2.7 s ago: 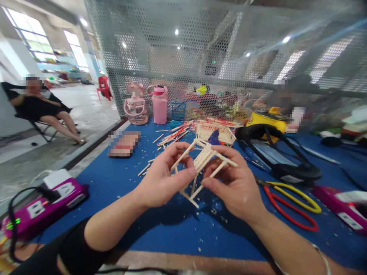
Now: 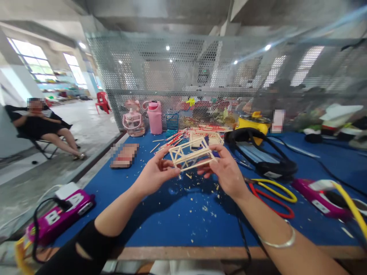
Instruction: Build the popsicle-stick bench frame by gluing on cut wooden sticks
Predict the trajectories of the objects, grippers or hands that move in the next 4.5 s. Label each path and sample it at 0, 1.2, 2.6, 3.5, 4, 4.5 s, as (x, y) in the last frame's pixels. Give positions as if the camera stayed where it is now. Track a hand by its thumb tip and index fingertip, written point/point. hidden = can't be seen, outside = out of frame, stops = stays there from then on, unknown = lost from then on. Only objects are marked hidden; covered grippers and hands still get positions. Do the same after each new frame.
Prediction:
wooden stick bench frame: (192, 155) (182, 162) stops
left hand: (182, 170)/(176, 147) (156, 170)/(161, 153) (139, 161)/(124, 158) stops
right hand: (208, 159)/(208, 150) (200, 176)/(196, 168) (257, 202)/(256, 185) (263, 213)/(260, 214) stops

